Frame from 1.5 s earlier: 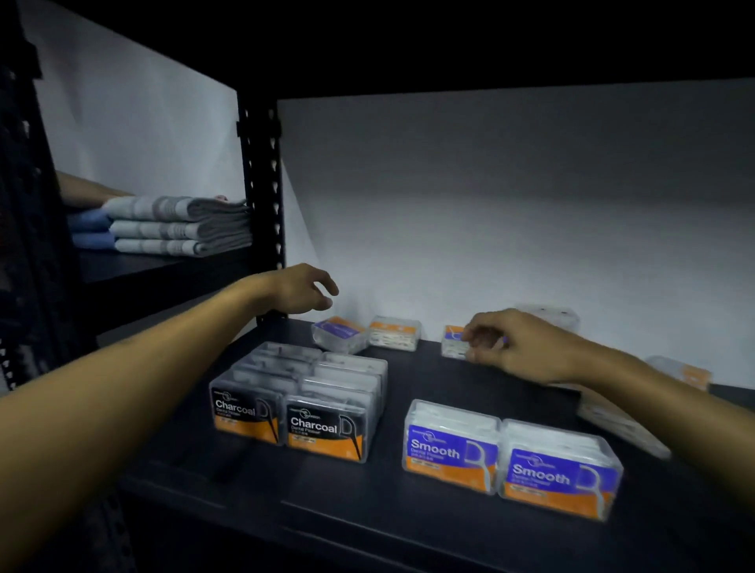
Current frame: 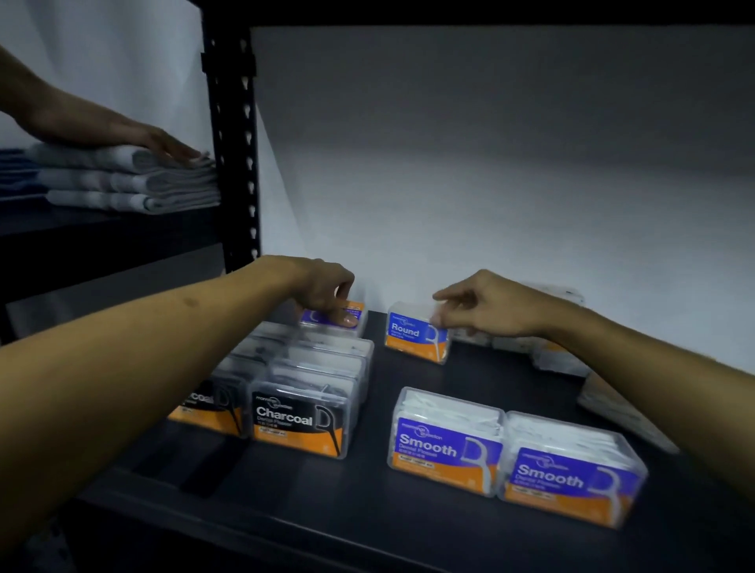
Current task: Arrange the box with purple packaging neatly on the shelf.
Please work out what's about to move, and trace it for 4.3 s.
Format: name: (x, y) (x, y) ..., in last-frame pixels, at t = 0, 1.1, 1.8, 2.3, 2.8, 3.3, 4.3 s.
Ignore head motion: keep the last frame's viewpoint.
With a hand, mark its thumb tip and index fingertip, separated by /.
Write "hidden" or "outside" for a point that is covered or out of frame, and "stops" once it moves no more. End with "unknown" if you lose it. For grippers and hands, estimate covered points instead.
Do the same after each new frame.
purple Smooth floss box: (334, 319) (522, 323) (540, 389) (538, 388) (504, 380) (495, 377) (490, 330)
purple Smooth floss box: hidden outside outside outside (715, 413) (737, 421) outside
blue Round floss box: (418, 334) (441, 344) stops
blue Round floss box: (625, 411) (730, 441) outside outside hidden hidden hidden
left hand: (351, 329)/(333, 303) (535, 327)/(514, 293) (541, 391)/(534, 350) (541, 397)/(526, 352) (502, 389)/(493, 350) (493, 390)/(510, 341) (486, 333)/(504, 294)
right hand: (435, 318)/(433, 299) (682, 446)/(664, 404) (727, 394)/(727, 441) outside (623, 413)/(615, 385) (663, 357)/(628, 357) (637, 377)/(671, 363)

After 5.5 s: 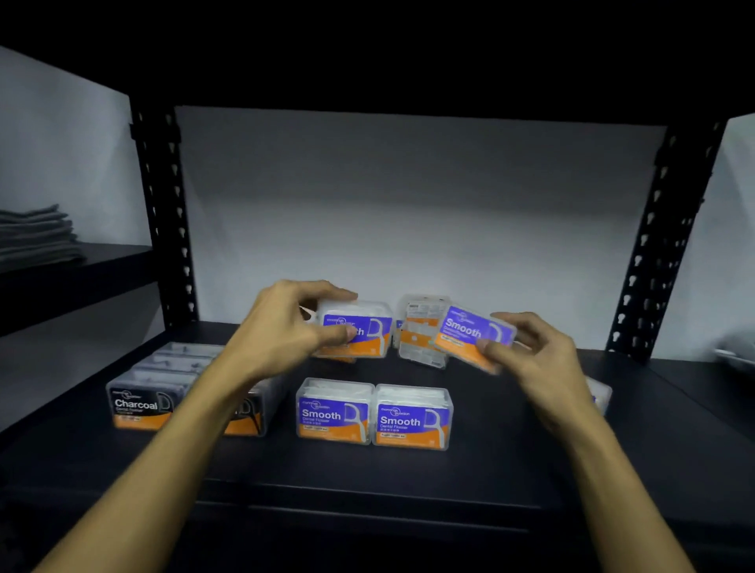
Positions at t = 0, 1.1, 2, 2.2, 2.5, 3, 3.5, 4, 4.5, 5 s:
purple Smooth floss box: (355, 331) (346, 370) hidden hidden hidden (366, 379) (345, 377) stops
purple Smooth floss box: (474, 338) (417, 374) (411, 378) stops
purple Smooth floss box: (426, 310) (426, 310) (426, 310) (426, 310) (426, 310) (426, 310) (426, 310) (420, 312) (405, 330) (391, 349)
blue Round floss box: (422, 344) (422, 344) (422, 344) (422, 344) (422, 344) (422, 344) (422, 344) (438, 347) (443, 362) (448, 361)
left hand: (355, 332)/(354, 297) (349, 358)/(358, 352) (379, 356)/(369, 373) (382, 358)/(371, 375) (379, 360)/(369, 379) (389, 349)/(373, 354) (422, 308)/(427, 284) (414, 308)/(419, 292) (405, 343)/(414, 314) (387, 358)/(406, 320)
right hand: (482, 345)/(493, 323) (424, 350)/(408, 362) (392, 426)/(398, 368) (392, 428)/(399, 376) (392, 430)/(399, 376) (440, 350)/(431, 336) (447, 345)/(452, 319) (441, 353)/(450, 335) (440, 383)/(436, 345) (444, 365)/(455, 329)

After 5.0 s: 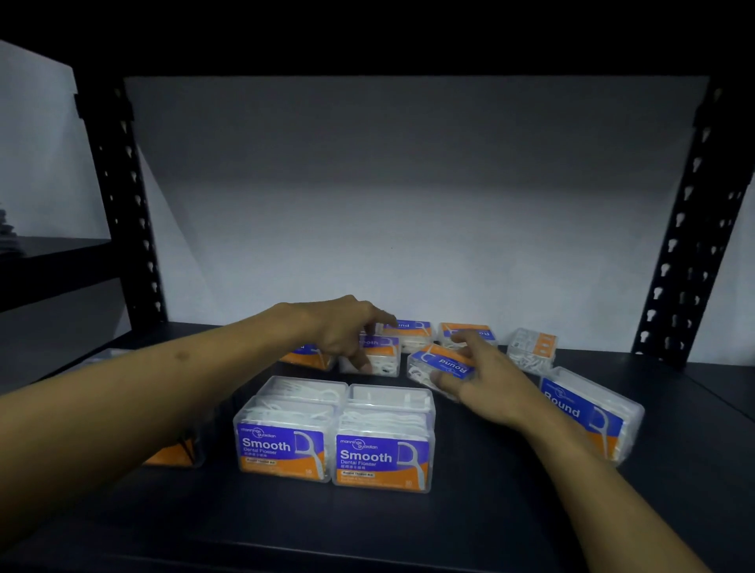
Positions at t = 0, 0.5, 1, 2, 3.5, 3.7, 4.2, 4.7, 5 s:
purple Smooth floss box: (373, 354) (372, 354) (371, 356) (372, 350) (331, 373) (328, 373) (321, 376) (332, 378) (331, 379)
purple Smooth floss box: (532, 351) (532, 351) (530, 353) (544, 339) (401, 379) (394, 379) (386, 380) stops
blue Round floss box: (440, 369) (454, 375) stops
left hand: (367, 366)/(392, 320) (376, 359)/(388, 326) (378, 362)/(393, 327) (379, 365)/(385, 324) (331, 372)/(345, 359) (325, 372)/(339, 360) (340, 353)/(336, 364) (340, 369)/(339, 359) (338, 372)/(337, 364)
right hand: (433, 375)/(449, 331) (496, 304)/(500, 292) (533, 368)/(535, 342) (534, 343)/(546, 336) (432, 349)/(406, 361) (424, 349)/(400, 355) (356, 449)/(399, 357) (355, 461)/(391, 358) (353, 465)/(398, 361)

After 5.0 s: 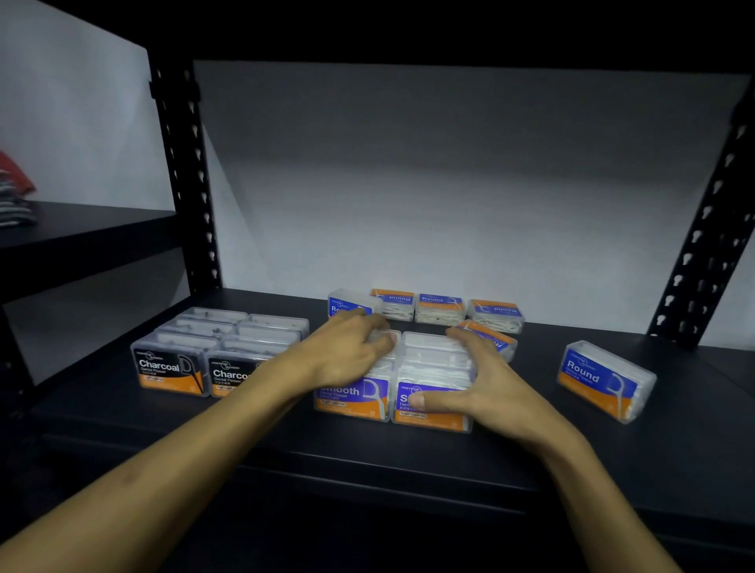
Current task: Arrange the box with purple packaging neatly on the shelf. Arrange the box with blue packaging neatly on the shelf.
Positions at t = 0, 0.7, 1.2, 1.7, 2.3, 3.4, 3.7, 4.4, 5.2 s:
purple Smooth floss box: (433, 343) (431, 343) (431, 344) (431, 343) (429, 343) (431, 343) (432, 343) (452, 348) (452, 348)
purple Smooth floss box: (353, 393) (352, 395) (350, 397) (350, 397) (347, 398) (355, 404) (356, 407) (408, 409) (408, 409)
purple Smooth floss box: (433, 401) (431, 401) (431, 404) (431, 401) (429, 404) (432, 405) (434, 404) (489, 423) (489, 423)
blue Round floss box: (605, 382) (605, 382) (605, 382) (605, 382) (605, 382) (605, 382) (605, 382) (606, 380) (635, 392)
blue Round floss box: (493, 340) (493, 340) (493, 340) (493, 340) (493, 340) (493, 340) (493, 340) (493, 340) (530, 369)
left hand: (393, 334)/(388, 329) (394, 332)/(390, 322) (393, 332)/(387, 317) (392, 333)/(386, 320) (389, 328)/(382, 343) (392, 347)/(385, 324) (394, 347)/(386, 322) (482, 313)/(476, 305) (565, 386)/(544, 346)
right hand: (413, 405)/(443, 328) (406, 412)/(437, 337) (406, 410)/(444, 325) (410, 401)/(454, 324) (407, 393)/(451, 316) (424, 407)/(441, 328) (423, 405)/(442, 327) (617, 387)/(631, 348) (652, 401)/(653, 369)

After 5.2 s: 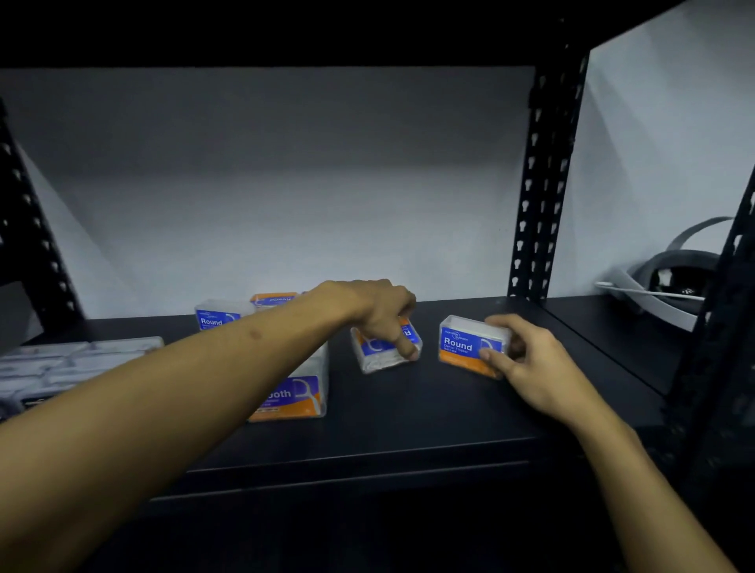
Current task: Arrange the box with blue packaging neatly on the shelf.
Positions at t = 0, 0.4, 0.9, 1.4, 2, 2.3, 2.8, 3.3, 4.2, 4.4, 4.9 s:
blue Round floss box: (223, 318) (223, 318) (223, 318) (223, 318) (223, 318) (223, 318) (223, 318) (223, 318) (226, 322) (227, 323) (258, 321)
blue Round floss box: (473, 347) (501, 364) (496, 361) (477, 365) (469, 368) (468, 371) stops
blue Round floss box: (386, 345) (417, 320) (394, 319) (403, 367) (397, 374) (396, 381) (396, 384) (392, 386) stops
blue Round floss box: (374, 300) (374, 300) (374, 300) (374, 300) (374, 300) (374, 300) (374, 300) (374, 300) (374, 301) (372, 302) (415, 320)
left hand: (415, 355)/(401, 322) (442, 307)/(417, 300) (405, 294)/(391, 290) (407, 363)/(405, 340) (446, 376)/(430, 345) (442, 381)/(422, 352) (444, 385)/(425, 354) (452, 343)/(417, 331) (249, 309)/(257, 286) (252, 308)/(257, 299) (266, 319)/(267, 298)
right hand: (483, 352)/(483, 325) (512, 371)/(512, 342) (510, 368)/(507, 333) (497, 363)/(483, 330) (477, 371)/(470, 333) (474, 375)/(466, 332) (475, 380)/(479, 342) (479, 360)/(490, 314) (385, 309)/(379, 276) (376, 311)/(374, 297) (413, 326)/(413, 304)

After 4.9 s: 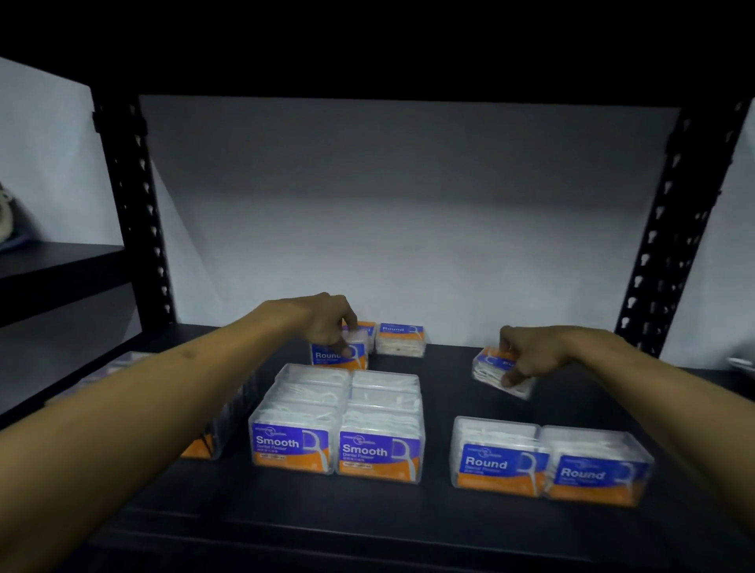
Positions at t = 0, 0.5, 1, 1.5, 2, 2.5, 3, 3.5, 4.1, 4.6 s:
blue Round floss box: (340, 351) (457, 372) (491, 398) (491, 395) (490, 407) (499, 415) (520, 417) stops
blue Round floss box: (503, 372) (608, 405) (660, 441) (658, 437) (635, 425) (619, 429) (603, 427) (589, 428) stops
left hand: (351, 353)/(351, 329) (466, 371)/(471, 336) (500, 400)/(499, 365) (500, 398)/(498, 364) (502, 386)/(501, 379) (521, 390)/(497, 399) (525, 473)/(513, 398) (526, 480)/(513, 411) stops
right hand: (505, 382)/(503, 354) (557, 395)/(587, 383) (632, 409)/(670, 428) (652, 449)/(674, 391) (626, 437)/(631, 405) (640, 410)/(619, 407) (592, 491)/(585, 410) (578, 488)/(575, 425) stops

